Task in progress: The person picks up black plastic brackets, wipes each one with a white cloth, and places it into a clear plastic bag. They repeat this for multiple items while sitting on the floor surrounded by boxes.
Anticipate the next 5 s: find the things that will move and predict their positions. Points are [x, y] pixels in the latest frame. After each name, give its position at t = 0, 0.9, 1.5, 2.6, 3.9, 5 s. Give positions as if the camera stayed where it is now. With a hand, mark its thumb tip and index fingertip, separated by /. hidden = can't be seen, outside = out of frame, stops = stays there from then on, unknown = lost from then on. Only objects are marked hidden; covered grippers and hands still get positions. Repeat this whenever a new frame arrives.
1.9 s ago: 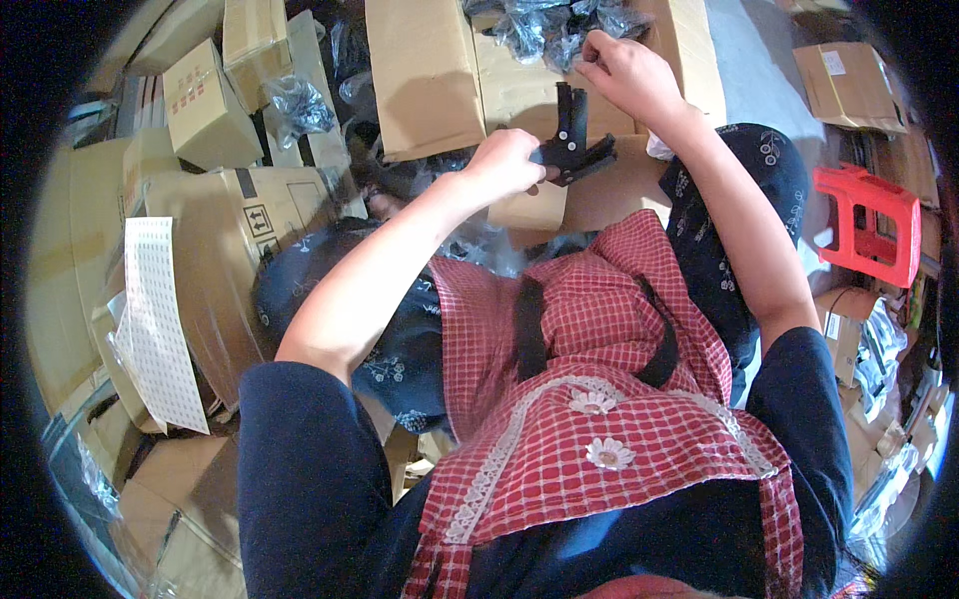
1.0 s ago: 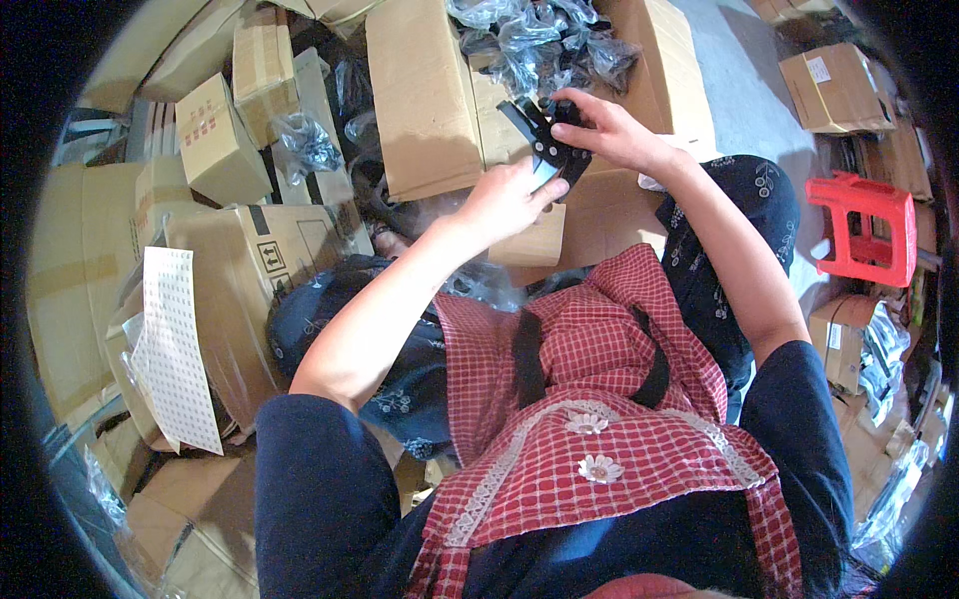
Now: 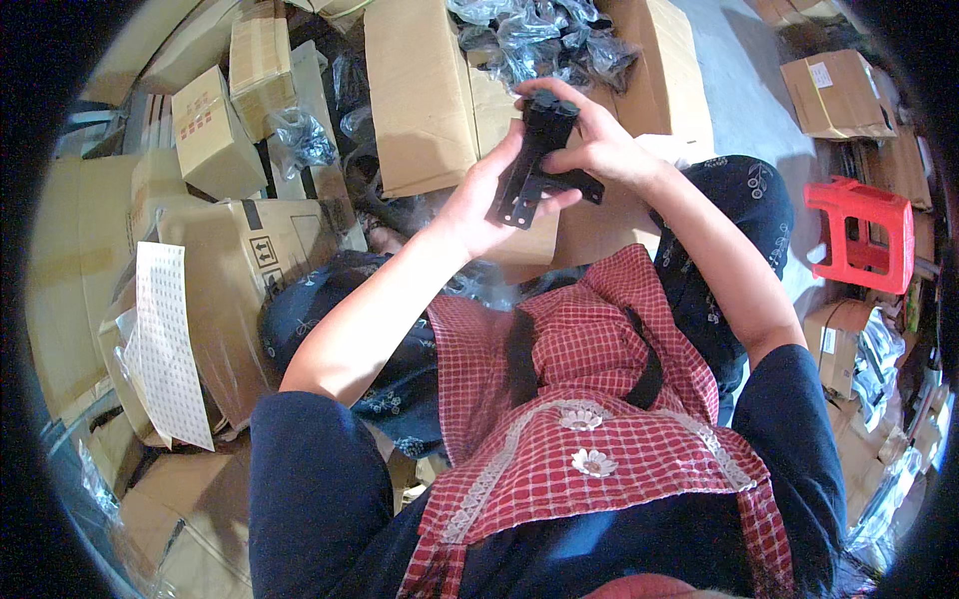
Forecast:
stack of black brackets: [542, 154] [548, 131] [518, 118] [542, 159] [495, 134] [509, 138]
left hand: [507, 122]/[555, 135] [488, 102]/[525, 119] [479, 93]/[519, 98] [510, 137]/[537, 143] [474, 107]/[504, 117] [494, 116]/[526, 127]
right hand: [555, 156]/[522, 89] [600, 118]/[597, 82] [569, 113]/[553, 106] [579, 123]/[567, 108] [565, 155]/[541, 142] [553, 172]/[530, 150]

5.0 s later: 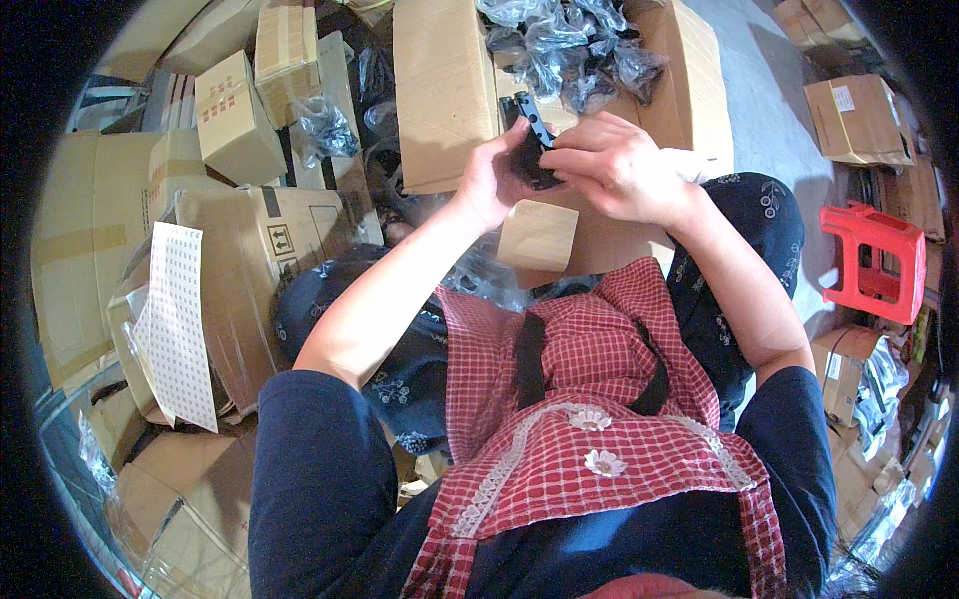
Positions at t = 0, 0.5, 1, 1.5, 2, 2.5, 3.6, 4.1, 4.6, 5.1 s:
stack of black brackets: [530, 142] [551, 154] [556, 140] [554, 141] [547, 137] [563, 131] [532, 148] [641, 66] [782, 110] [840, 104]
left hand: [517, 119]/[548, 131] [534, 127]/[563, 135] [534, 122]/[552, 125] [541, 127]/[551, 120] [532, 120]/[541, 115] [532, 125]/[545, 111] [530, 170]/[549, 138] [539, 157]/[540, 157] [490, 178]/[493, 169] [508, 70]/[513, 57]
right hand: [572, 179]/[551, 156] [585, 145]/[585, 124] [595, 129]/[590, 125] [598, 133]/[594, 133] [597, 122]/[585, 116] [611, 117]/[596, 112] [563, 159]/[568, 127] [663, 87]/[653, 82] [794, 93]/[770, 90] [840, 126]/[809, 93]

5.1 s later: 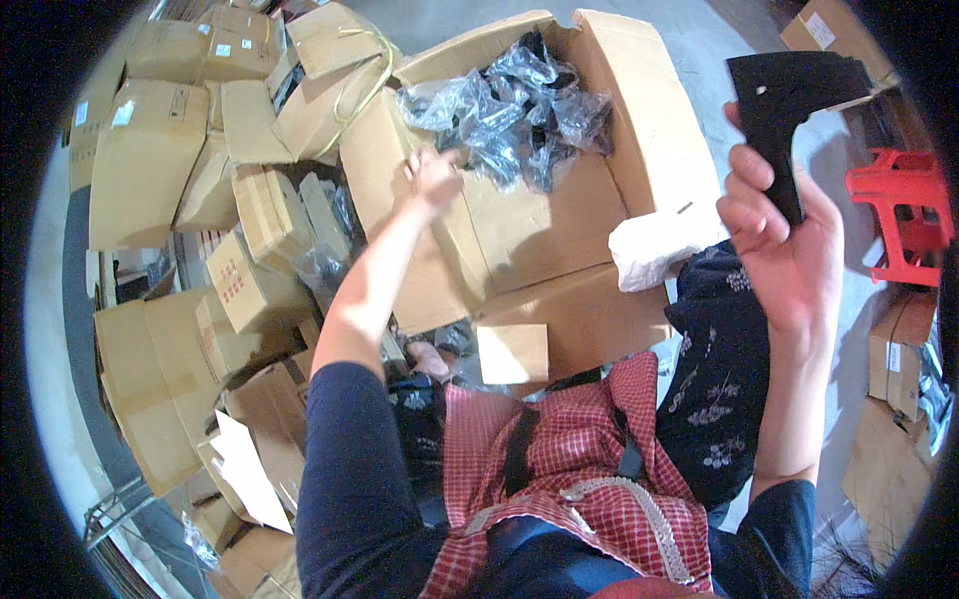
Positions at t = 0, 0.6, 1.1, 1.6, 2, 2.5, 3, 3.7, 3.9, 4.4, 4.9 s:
stack of black brackets: [776, 105] [737, 85] [534, 151] [488, 207] [486, 279] [517, 321] [533, 366] [451, 311] [478, 311] [499, 270] [527, 357]
clear plastic bag: [437, 108] [393, 33] [457, 208] [513, 302] [479, 340] [524, 345] [535, 375] [447, 312] [478, 321] [498, 276] [521, 372]
left hand: [453, 180]/[454, 161] [415, 117]/[425, 106] [425, 278]/[435, 264] [457, 330]/[480, 326] [409, 307]/[415, 304] [461, 291]/[464, 278] [489, 322]/[488, 310] [377, 282]/[373, 269] [418, 276]/[414, 267] [418, 264]/[424, 256] [433, 227]/[464, 235]
right hand: [784, 149]/[724, 113] [752, 127]/[712, 137] [582, 173]/[584, 137] [524, 206]/[516, 169] [509, 267]/[511, 239] [537, 308]/[525, 297] [544, 347]/[528, 337] [522, 272]/[450, 249] [530, 270]/[494, 267] [519, 218]/[504, 216] [532, 268]/[526, 291]

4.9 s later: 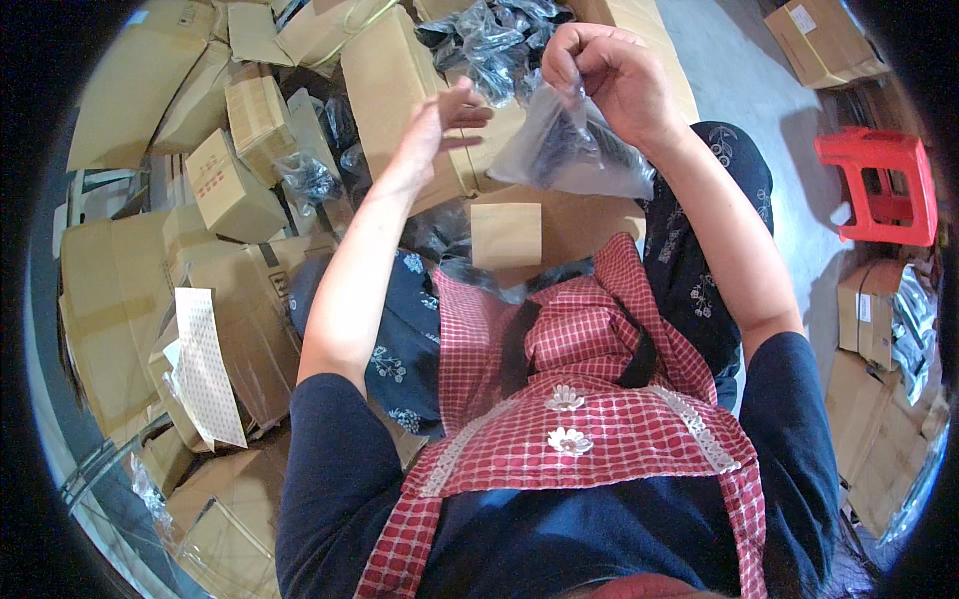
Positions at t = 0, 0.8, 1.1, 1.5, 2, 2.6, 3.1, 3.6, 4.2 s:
stack of black brackets: [569, 147] [495, 110] [503, 108] [503, 87] [516, 69] [503, 107] [527, 163] [672, 273] [746, 350]
clear plastic bag: [569, 147] [508, 110] [514, 105] [521, 86] [529, 65] [503, 110] [519, 161] [667, 273] [743, 351]
left hand: [463, 82]/[483, 105] [454, 90]/[489, 88] [456, 81]/[491, 79] [444, 66]/[477, 48] [480, 58]/[511, 64] [488, 122]/[504, 121] [496, 139]/[511, 142] [422, 134]/[437, 130] [433, 179]/[439, 182]
right hand: [585, 58]/[576, 80] [559, 104]/[536, 105] [530, 118]/[534, 108] [501, 129]/[508, 96] [513, 101]/[527, 77] [564, 116]/[529, 103] [539, 141]/[527, 132] [837, 93]/[837, 76] [769, 347]/[766, 339]

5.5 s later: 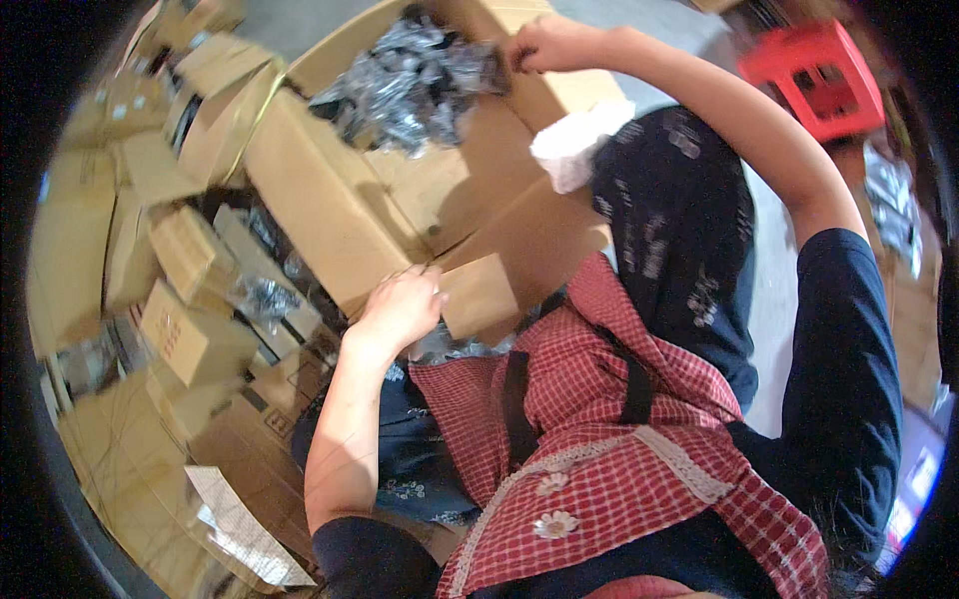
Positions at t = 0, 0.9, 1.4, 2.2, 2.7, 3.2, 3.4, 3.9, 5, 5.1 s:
clear plastic bag: [477, 69] [466, 118] [379, 157] [509, 160] stops
pair of black brackets: hidden hidden [456, 135] [456, 135] [456, 135] [455, 127] [374, 108] [309, 287] [270, 285] [268, 285]
left hand: [437, 298]/[431, 275] [421, 327]/[418, 300] [389, 276]/[383, 258] [417, 288]/[405, 237] [446, 310]/[417, 247] [405, 274]/[383, 240] [358, 243]/[352, 232] [298, 241]/[334, 239] [263, 244]/[312, 239] [262, 245]/[310, 238]
right hand: [530, 69]/[521, 70] [499, 107]/[502, 112] [418, 87]/[422, 88] [455, 100]/[453, 96] [485, 118]/[491, 93] [462, 103]/[457, 96] [444, 55]/[429, 49] [343, 258]/[328, 237] [432, 253]/[432, 242] [433, 255]/[432, 244]

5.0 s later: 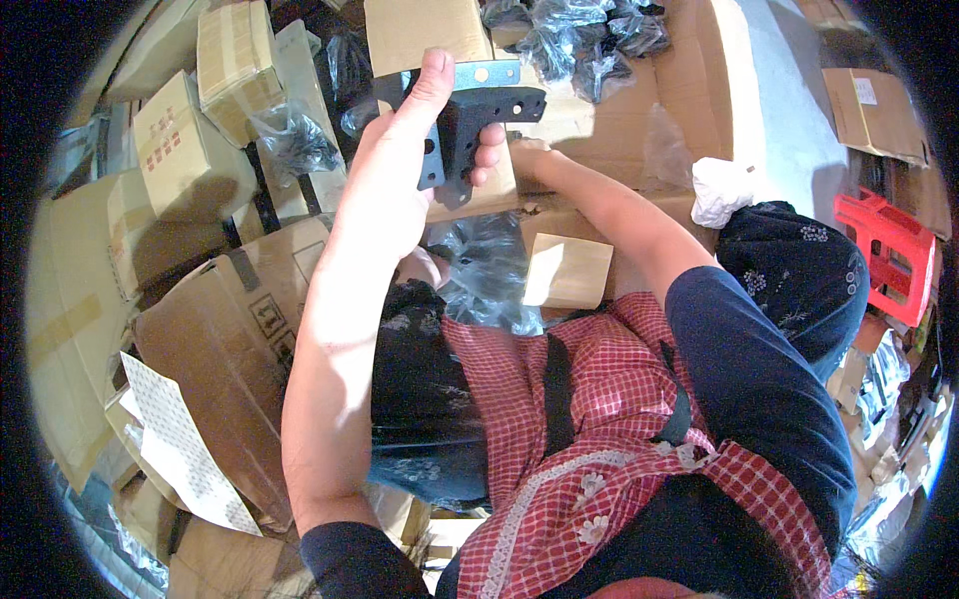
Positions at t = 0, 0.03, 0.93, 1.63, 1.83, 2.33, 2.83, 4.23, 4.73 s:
pair of black brackets: [468, 117] [463, 115] [542, 98] [415, 99] [440, 87] [515, 112] [674, 257] [583, 163] [710, 108]
single black bracket: hidden hidden [624, 60] [607, 167] [601, 174] [655, 81] [669, 144] [592, 106] [648, 40]
left hand: [437, 57]/[484, 94] [433, 57]/[483, 92] [552, 138]/[558, 120] [466, 97]/[468, 87] [480, 105]/[481, 95] [544, 150]/[538, 138] [638, 230]/[651, 187] [564, 151]/[564, 128] [625, 118]/[620, 78]
right hand: [505, 175]/[507, 164] [503, 178]/[506, 167] [630, 71]/[628, 86] [605, 125]/[607, 123] [602, 147]/[604, 147] [720, 85]/[675, 45] [713, 165]/[688, 104] [558, 127]/[598, 111] [645, 35]/[636, 40]

